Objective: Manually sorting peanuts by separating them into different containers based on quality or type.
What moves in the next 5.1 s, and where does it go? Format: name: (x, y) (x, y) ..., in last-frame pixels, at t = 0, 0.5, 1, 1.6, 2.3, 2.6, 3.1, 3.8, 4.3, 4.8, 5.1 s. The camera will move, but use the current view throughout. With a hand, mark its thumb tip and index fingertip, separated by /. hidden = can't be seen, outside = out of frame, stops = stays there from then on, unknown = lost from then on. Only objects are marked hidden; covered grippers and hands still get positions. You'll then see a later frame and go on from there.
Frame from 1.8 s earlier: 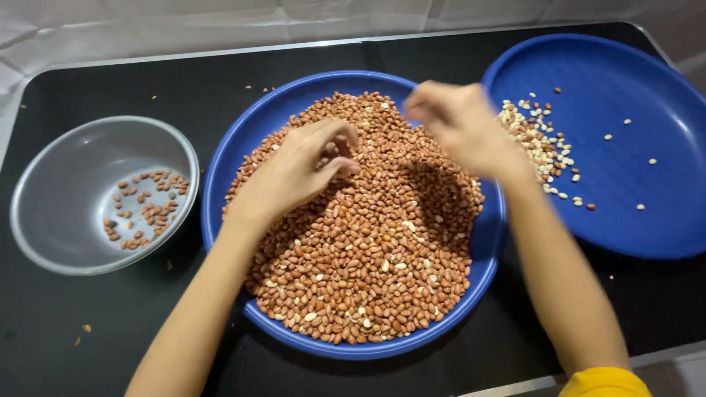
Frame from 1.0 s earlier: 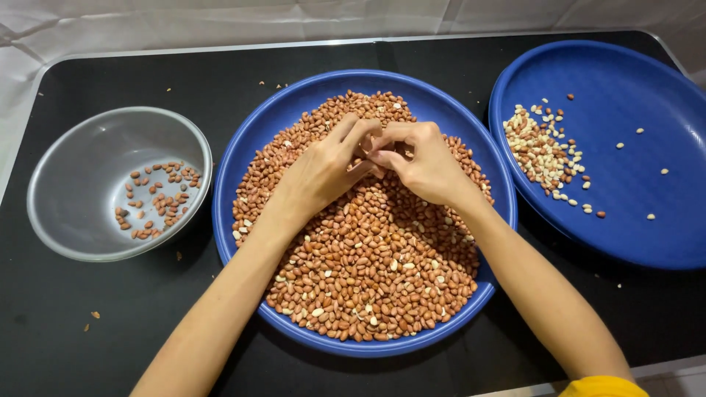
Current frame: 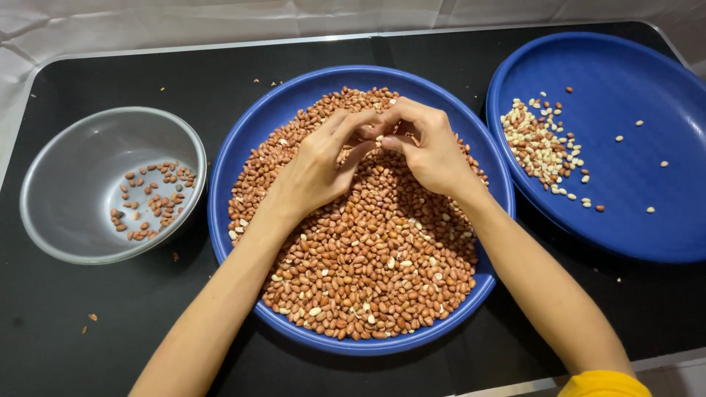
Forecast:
pale peanut: hidden hidden hidden hidden hidden hidden hidden hidden (377, 166) (420, 144) hidden
left hand: (368, 152)/(387, 112) (374, 155)/(368, 146) (365, 162)/(378, 156) (369, 168)/(380, 159) (345, 166)/(357, 150) (348, 173)/(357, 152) (352, 174)/(361, 156) (339, 168)/(343, 159) (348, 171)/(354, 165) (344, 170)/(351, 164) (340, 171)/(340, 171)
right hand: (374, 138)/(373, 134) (441, 97)/(440, 95) (550, 91)/(543, 80) (392, 177)/(387, 174) (379, 168)/(369, 169) (369, 173)/(365, 171) (384, 172)/(379, 173) (402, 263)/(403, 265) (376, 172)/(369, 162) (417, 143)/(422, 137) (545, 111)/(543, 113)

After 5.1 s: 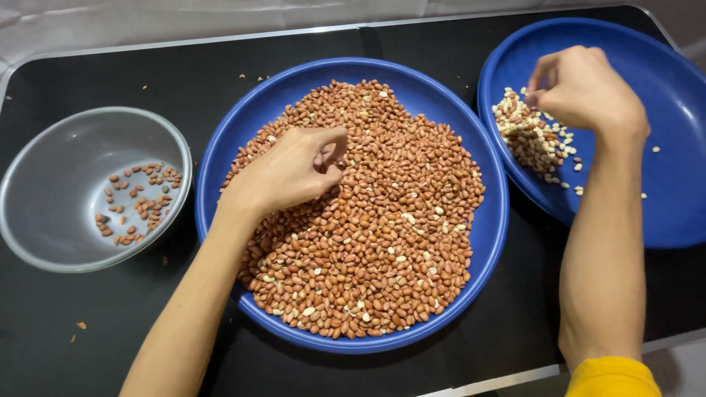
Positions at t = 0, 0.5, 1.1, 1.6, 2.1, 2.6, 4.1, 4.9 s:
reddish peanut: hidden (343, 156) (350, 145) (355, 144) (375, 134) hidden hidden hidden
left hand: (328, 168)/(328, 168) (337, 163)/(345, 156) (353, 145)/(348, 146) (355, 152)/(354, 146) (330, 152)/(340, 153) (325, 161)/(333, 166) (337, 166)/(344, 155) (331, 182)/(344, 147)
right hand: (536, 99)/(534, 102) (398, 142)/(380, 119) (353, 149)/(350, 142) (361, 149)/(358, 143) (376, 141)/(380, 135) (542, 101)/(539, 108) (409, 163)/(412, 157) (421, 222)/(418, 219)

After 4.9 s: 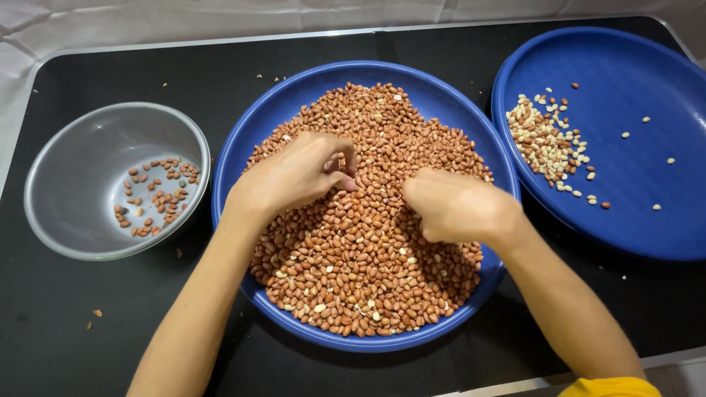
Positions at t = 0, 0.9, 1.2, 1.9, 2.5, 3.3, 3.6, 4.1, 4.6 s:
left hand: (346, 181)/(360, 148) (342, 169)/(346, 168) (351, 160)/(349, 160) (355, 157)/(354, 145) (360, 149)/(365, 147) (354, 137)/(348, 124) (357, 149)/(357, 137) (359, 177)/(359, 170) (358, 171)/(359, 163)
right hand: (433, 225)/(430, 221) (477, 149)/(464, 157) (551, 111)/(541, 109) (424, 161)/(417, 158) (402, 152)/(394, 148) (392, 152)/(388, 145) (394, 154)/(389, 142) (405, 166)/(389, 162) (384, 172)/(377, 171)

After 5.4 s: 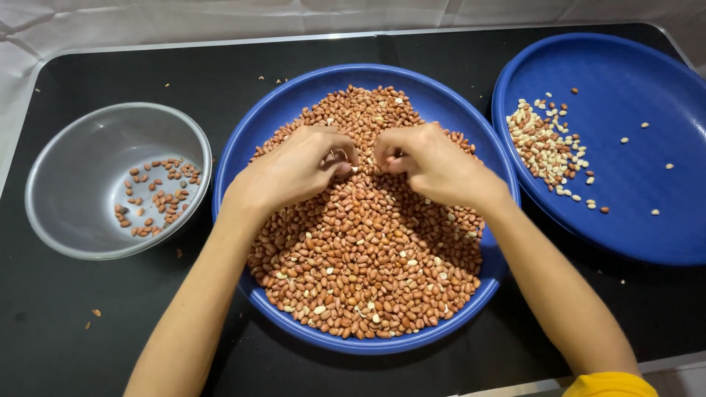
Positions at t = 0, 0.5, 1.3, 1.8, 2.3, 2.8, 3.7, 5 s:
left hand: (345, 167)/(358, 159) (299, 188)/(294, 183) (326, 171)/(327, 164) (371, 168)/(364, 155) (370, 151)/(367, 144) (379, 174)/(378, 166) (364, 168)/(365, 170) (351, 156)/(364, 152)
right hand: (393, 170)/(383, 170) (528, 111)/(529, 109) (403, 166)/(391, 155) (370, 157)/(361, 158) (374, 145)/(372, 152) (382, 145)/(377, 151) (553, 93)/(551, 95) (391, 159)/(372, 152)

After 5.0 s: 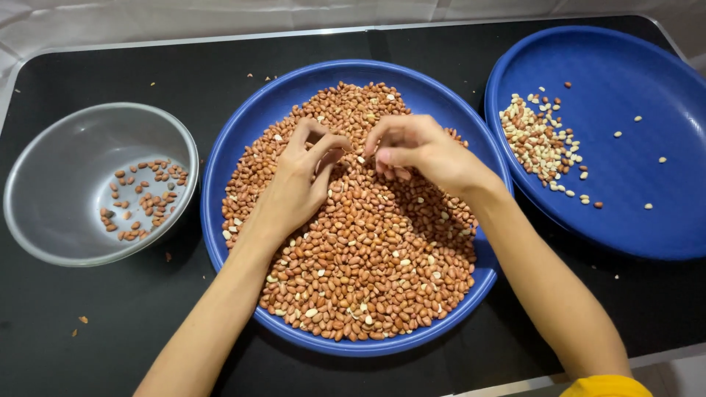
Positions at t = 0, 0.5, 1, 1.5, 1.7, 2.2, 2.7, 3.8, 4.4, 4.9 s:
left hand: (341, 155)/(353, 150) (353, 161)/(357, 155) (348, 184)/(360, 184) (343, 198)/(367, 176) (330, 187)/(343, 171) (312, 205)/(325, 185) (317, 230)/(330, 227) (281, 234)/(281, 247) (289, 244)/(281, 243) (289, 195)/(290, 208)
right hand: (382, 157)/(362, 150) (383, 150)/(368, 124) (383, 150)/(370, 142) (389, 155)/(388, 151) (397, 167)/(389, 164) (394, 165)/(389, 165) (403, 182)/(391, 192) (421, 182)/(403, 195) (420, 177)/(396, 189) (561, 131)/(516, 95)

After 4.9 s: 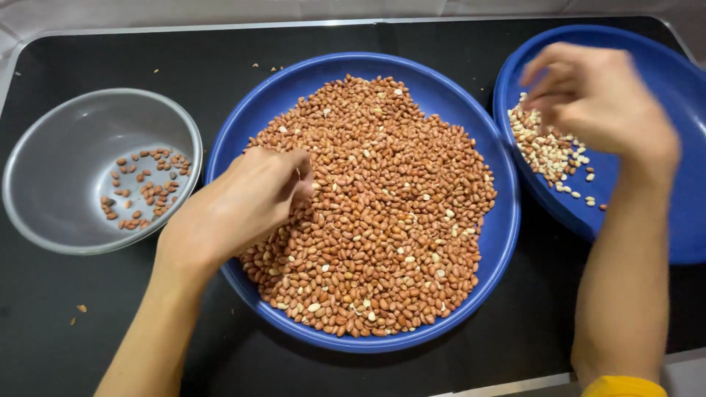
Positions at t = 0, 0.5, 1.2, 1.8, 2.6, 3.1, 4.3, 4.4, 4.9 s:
pale peanut: hidden hidden hidden (356, 160) (525, 96) hidden hidden hidden hidden
left hand: (294, 189)/(295, 202) (360, 170)/(363, 164) (348, 160)/(363, 158) (342, 165)/(353, 153) (341, 161)/(348, 148) (358, 179)/(336, 162) (351, 167)/(368, 153) (352, 170)/(363, 158) (359, 172)/(353, 165)
right hand: (572, 131)/(527, 93) (383, 162)/(378, 166) (368, 148)/(352, 153) (368, 151)/(357, 160) (524, 103)/(534, 98) (403, 168)/(402, 159) (377, 150)/(376, 153) (389, 149)/(393, 151) (579, 119)/(567, 127)

